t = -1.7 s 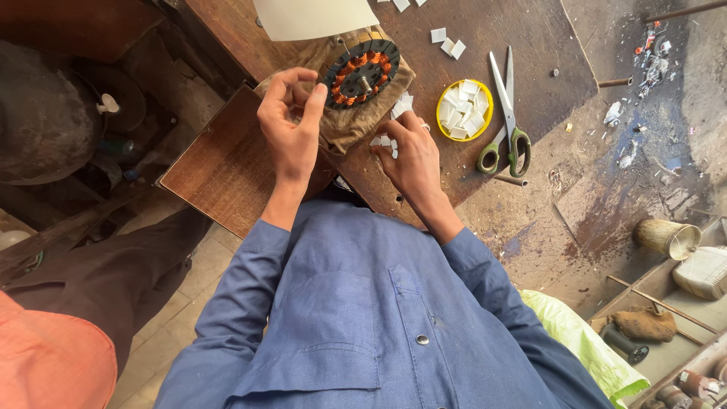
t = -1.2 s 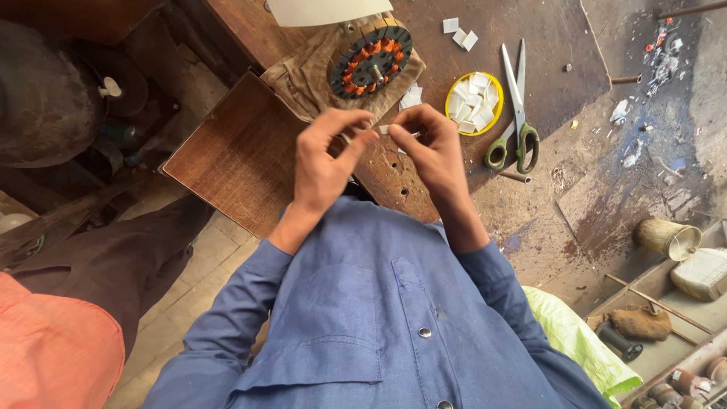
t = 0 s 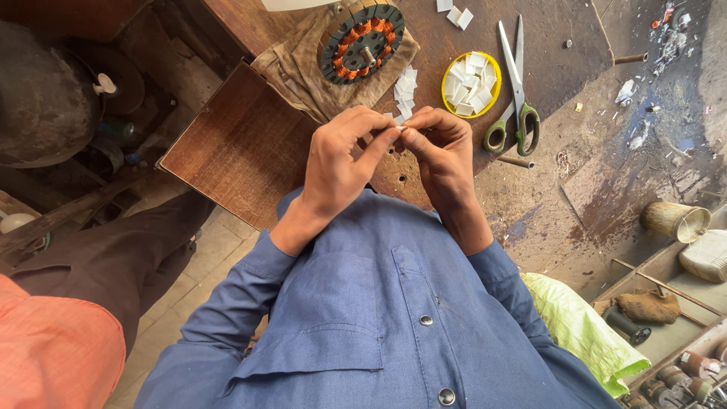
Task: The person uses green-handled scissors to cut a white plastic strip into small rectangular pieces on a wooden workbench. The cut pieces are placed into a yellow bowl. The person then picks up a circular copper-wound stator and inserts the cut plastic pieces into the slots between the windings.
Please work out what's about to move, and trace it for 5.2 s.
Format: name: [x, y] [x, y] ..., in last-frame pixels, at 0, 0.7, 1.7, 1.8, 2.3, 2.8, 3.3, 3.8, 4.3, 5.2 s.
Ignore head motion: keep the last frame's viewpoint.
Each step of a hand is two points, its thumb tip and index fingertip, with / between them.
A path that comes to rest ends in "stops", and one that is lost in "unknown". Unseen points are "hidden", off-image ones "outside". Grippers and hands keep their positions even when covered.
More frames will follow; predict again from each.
small white plastic piece: [400, 127] [404, 112] [395, 31] [393, 32] [398, 22] [394, 26] [391, 30] [387, 34] [384, 32] [377, 36]
left hand: [393, 131]/[390, 125] [401, 109]/[398, 112] [387, 43]/outside [384, 41]/outside [377, 42]/outside [361, 41]/[352, 3] [363, 55]/[361, 13] [379, 48]/[368, 21] stops
right hand: [405, 134]/[407, 130] [404, 125]/[408, 114] [400, 27]/[403, 23] [399, 29]/[400, 26] [405, 27]/[405, 20] [373, 49]/[375, 46] [389, 44]/[386, 44] [393, 36]/[394, 30] [393, 35]/[391, 26] [385, 33]/[382, 30]

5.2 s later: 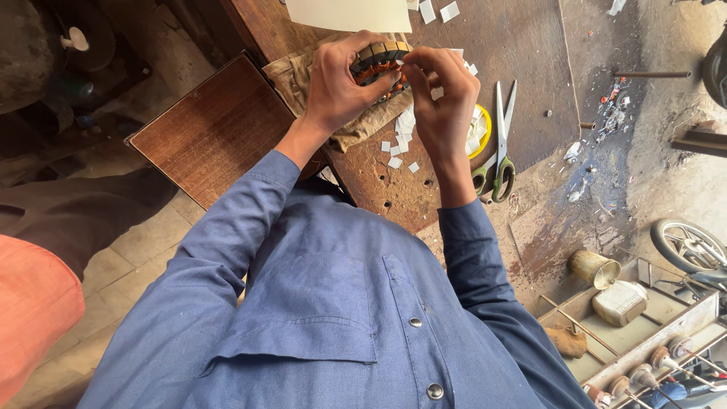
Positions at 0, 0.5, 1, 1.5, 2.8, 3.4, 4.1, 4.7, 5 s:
small white plastic piece: [400, 62] [399, 60] [400, 61] [405, 56] [402, 60] [398, 59] [389, 59] [381, 59] [382, 59]
left hand: [399, 70]/[389, 49] [397, 69]/[389, 51] [398, 69]/[390, 49] [398, 71]/[390, 49] [399, 71]/[388, 49] [397, 70]/[388, 49] [388, 74]/[372, 55] stops
right hand: [407, 61]/[406, 58] [406, 59]/[407, 56] [410, 60]/[408, 58] [412, 61]/[413, 57] [410, 66]/[412, 62] [404, 64]/[406, 58] [398, 66]/[397, 62] [391, 64]/[389, 60] [392, 65]/[389, 61]

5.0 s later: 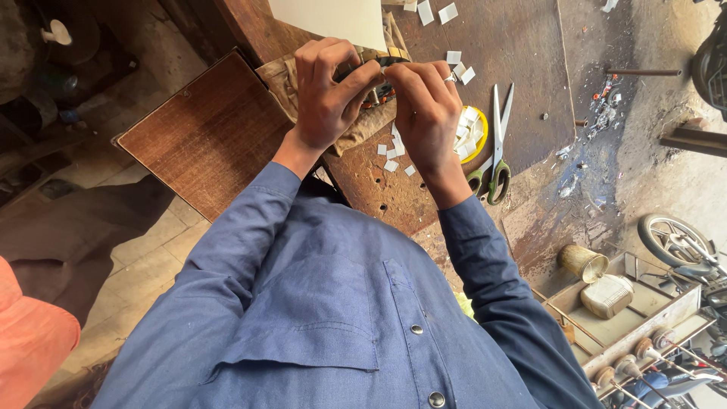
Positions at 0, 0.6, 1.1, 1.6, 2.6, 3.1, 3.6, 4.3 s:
copper-wound circular stator: [373, 82] [369, 83] [380, 76] [372, 116] [367, 117] [369, 115] [364, 111] [363, 106]
left hand: [386, 82]/[377, 64] [386, 82]/[371, 66] [401, 81]/[392, 47] [389, 126]/[382, 91] [381, 121]/[381, 94] [369, 119]/[375, 89] [368, 108]/[367, 88] [369, 109]/[370, 85]
right hand: [394, 76]/[391, 73] [396, 80]/[385, 71] [401, 75]/[399, 69] [393, 116]/[393, 112] [388, 118]/[380, 111] [377, 120]/[386, 83] [377, 116]/[383, 81] [377, 112]/[383, 81]

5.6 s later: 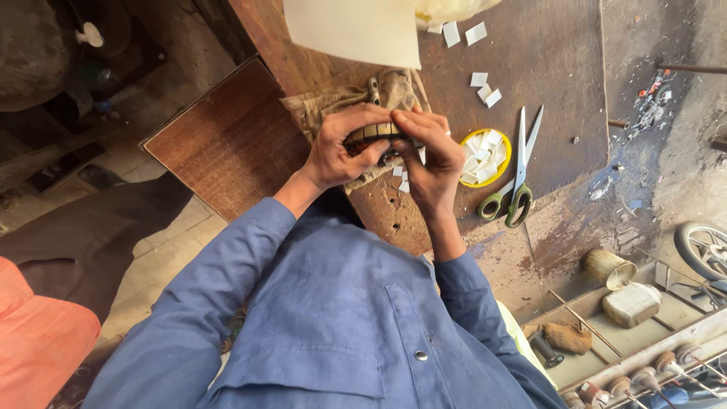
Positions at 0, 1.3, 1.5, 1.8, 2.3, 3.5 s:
copper-wound circular stator: [381, 139] [385, 176] [382, 190] [383, 190] [384, 183] [394, 141]
left hand: [384, 143]/[393, 119] [387, 193]/[396, 162] [381, 206]/[390, 173] [381, 204]/[391, 177] [387, 201]/[397, 180] [351, 134]/[382, 94]
right hand: [392, 141]/[398, 118] [395, 187]/[413, 152] [392, 203]/[407, 182] [392, 203]/[408, 186] [394, 193]/[406, 168] [430, 165]/[440, 154]

